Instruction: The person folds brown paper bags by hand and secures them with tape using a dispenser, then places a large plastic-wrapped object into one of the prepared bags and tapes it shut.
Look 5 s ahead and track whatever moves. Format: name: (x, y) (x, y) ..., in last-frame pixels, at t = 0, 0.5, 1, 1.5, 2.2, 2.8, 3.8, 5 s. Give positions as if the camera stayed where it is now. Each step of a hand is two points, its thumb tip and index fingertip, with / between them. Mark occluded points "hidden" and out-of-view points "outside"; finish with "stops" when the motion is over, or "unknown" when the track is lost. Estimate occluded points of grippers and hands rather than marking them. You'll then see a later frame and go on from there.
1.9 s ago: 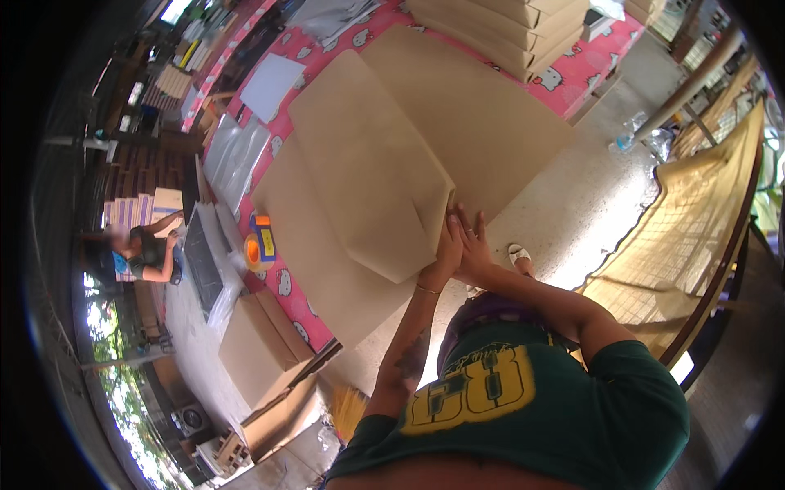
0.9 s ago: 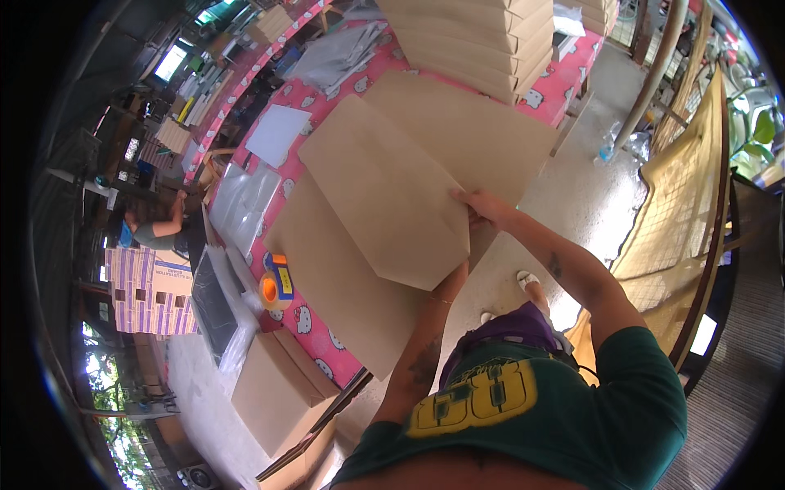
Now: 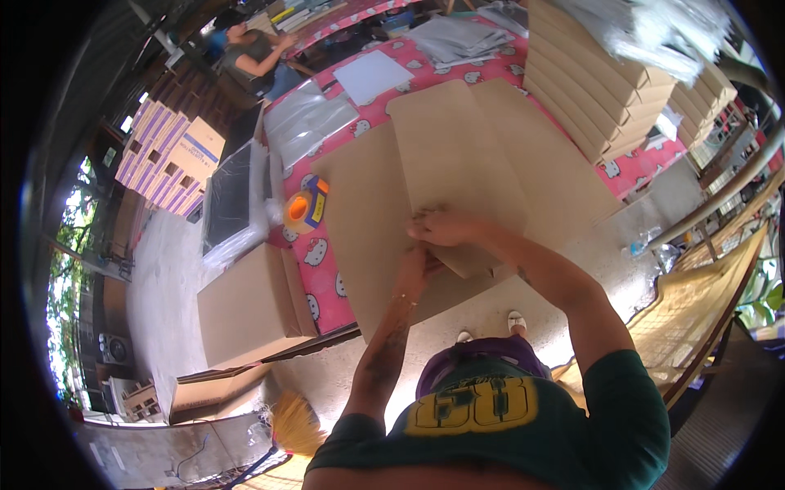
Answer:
left hand: (420, 242)/(434, 243) (477, 269)/(489, 266) (443, 135)/(436, 120) (455, 160)/(436, 137) (455, 247)/(479, 235) (449, 278)/(458, 253) (466, 283)/(460, 255) (466, 261)/(466, 244)
right hand: (414, 232)/(411, 223) (417, 242)/(414, 232) (445, 141)/(437, 123) (454, 160)/(445, 137) (500, 231)/(492, 201) (499, 260)/(487, 239) (487, 261)/(482, 238) (493, 258)/(489, 238)

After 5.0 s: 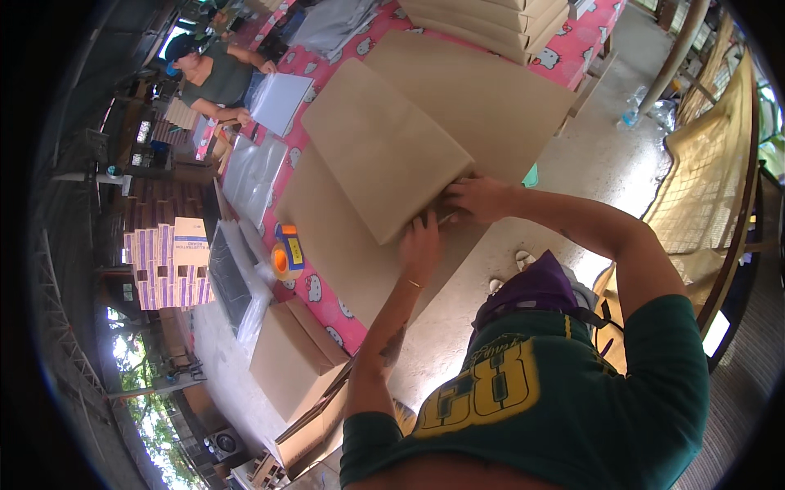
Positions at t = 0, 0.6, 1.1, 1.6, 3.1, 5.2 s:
brown paper-wrapped package: (386, 147) (379, 141) (375, 132) (374, 141) (378, 148) (371, 152)
orange and blue tape dispenser: (286, 255) (286, 255) (286, 255) (286, 255) (380, 207) (349, 234)
left hand: (437, 234)/(429, 218) (418, 212)/(416, 208) (418, 202)/(409, 202) (424, 196)/(410, 191) (396, 190)/(398, 176) (363, 230)/(372, 207)
right hand: (456, 221)/(444, 202) (443, 190)/(435, 181) (434, 193)/(433, 184) (448, 191)/(464, 148) (433, 189)/(439, 157) (430, 170)/(439, 144)

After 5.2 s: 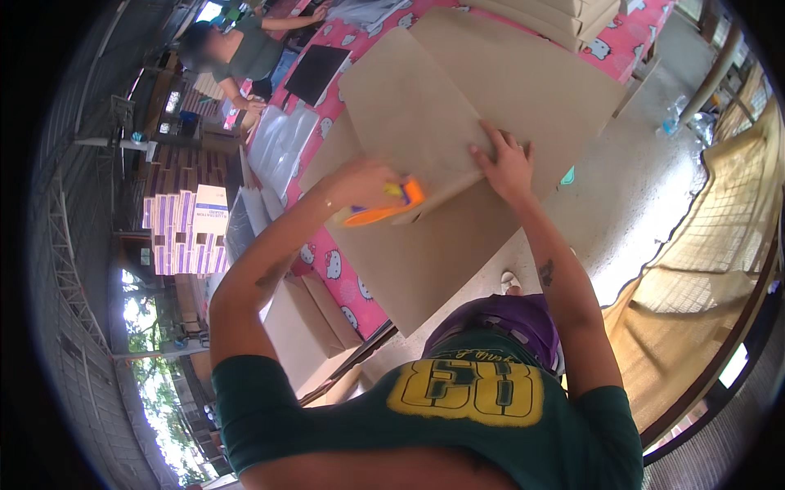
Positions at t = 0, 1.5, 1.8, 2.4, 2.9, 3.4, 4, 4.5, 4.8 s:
brown paper-wrapped package: (415, 120) (415, 119) (419, 121) (320, 65) (340, 46) (345, 65) (260, 220) (302, 107) (305, 86)
orange and blue tape dispenser: (383, 203) (336, 252) stops
left hand: (398, 201)/(410, 179) (393, 154)/(372, 157) (356, 122)/(366, 123) (253, 146)/(270, 131) (245, 122)/(257, 105) (245, 153)/(255, 145) (278, 259)/(247, 290) (302, 179)/(275, 177) (314, 160)/(290, 153)
right hand: (477, 147)/(489, 121) (477, 129)/(487, 104) (436, 74)/(455, 66) outside outside outside (290, 143)/(294, 141) (368, 58)/(374, 43) (380, 51)/(378, 28)

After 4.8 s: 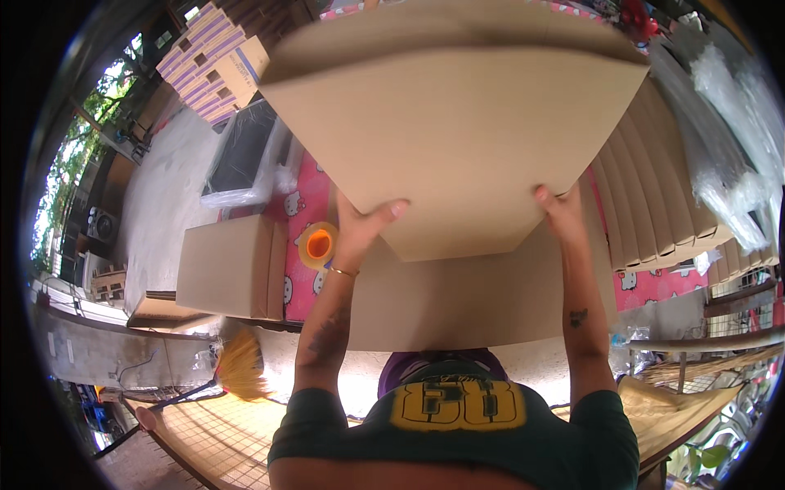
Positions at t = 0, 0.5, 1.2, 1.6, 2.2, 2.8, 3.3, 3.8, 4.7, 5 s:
brown paper-wrapped package: (456, 135) (501, 112) (474, 227) (473, 231) (483, 229) (485, 229) (485, 229) (474, 232) (474, 229) (474, 222)
left hand: (405, 205)/(386, 165) (422, 146)/(416, 111) (454, 234)/(457, 206) (458, 225)/(463, 207) (415, 292)/(419, 281) (444, 334)/(445, 322) (426, 314)/(428, 300) (452, 357)/(453, 329) (511, 327)/(504, 310) (499, 300)/(488, 286)
right hand: (533, 187)/(541, 149) (550, 146)/(556, 119) (422, 357)/(424, 328) (395, 305)/(417, 288) (478, 287)/(490, 276) (478, 293)/(489, 282) (475, 291)/(485, 280) (450, 330)/(454, 314) (502, 278)/(499, 256) (511, 281)/(533, 249)

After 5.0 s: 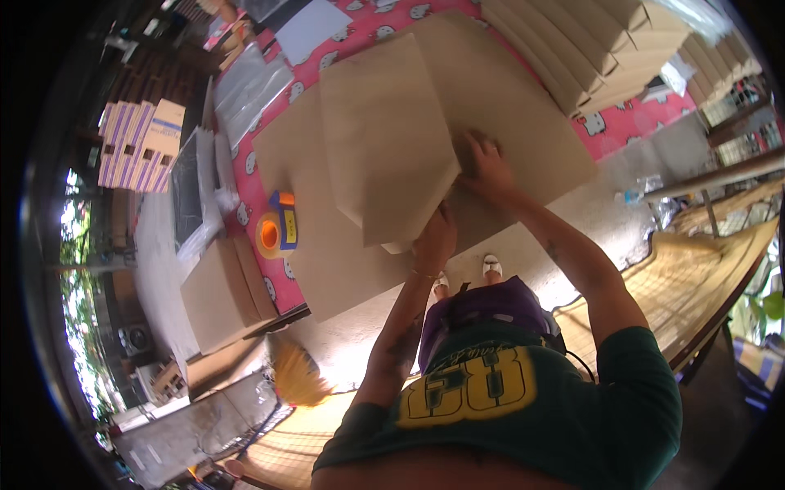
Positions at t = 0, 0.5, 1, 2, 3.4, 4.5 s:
left hand: (450, 201)/(435, 192) (457, 205)/(446, 188) (456, 212)/(445, 189) (347, 199)/(365, 204) (374, 74)/(364, 57) (386, 196)/(407, 184)
right hand: (459, 177)/(465, 133) (463, 213)/(461, 181) (458, 183)/(456, 184) (354, 185)/(364, 172) (377, 78)/(372, 59) (418, 188)/(412, 161)

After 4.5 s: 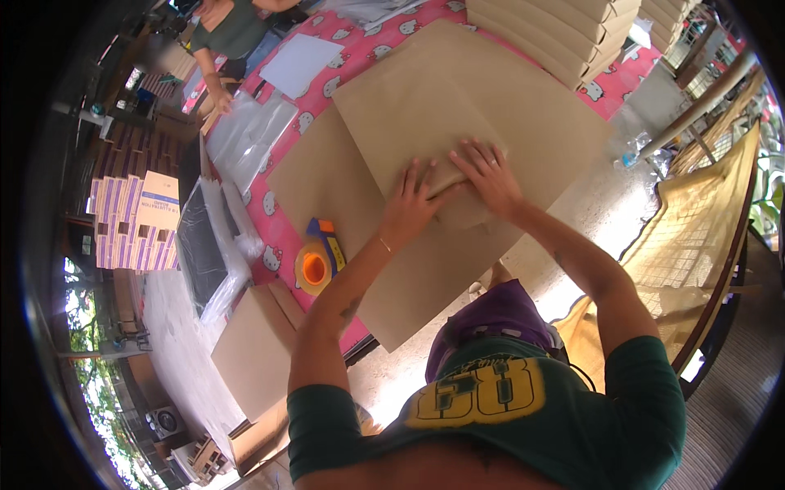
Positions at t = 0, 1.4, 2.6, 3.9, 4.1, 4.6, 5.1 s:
left hand: (435, 199)/(458, 179) (457, 235)/(466, 189) (435, 229)/(443, 206) (441, 171)/(428, 170) (444, 168)/(431, 165) (438, 162)/(426, 160) (329, 248)/(315, 226)
right hand: (466, 182)/(456, 156) (484, 170)/(490, 124) (490, 196)/(473, 187) (457, 168)/(461, 161) (457, 169)/(461, 149) (454, 165)/(491, 127) (454, 163)/(497, 127)

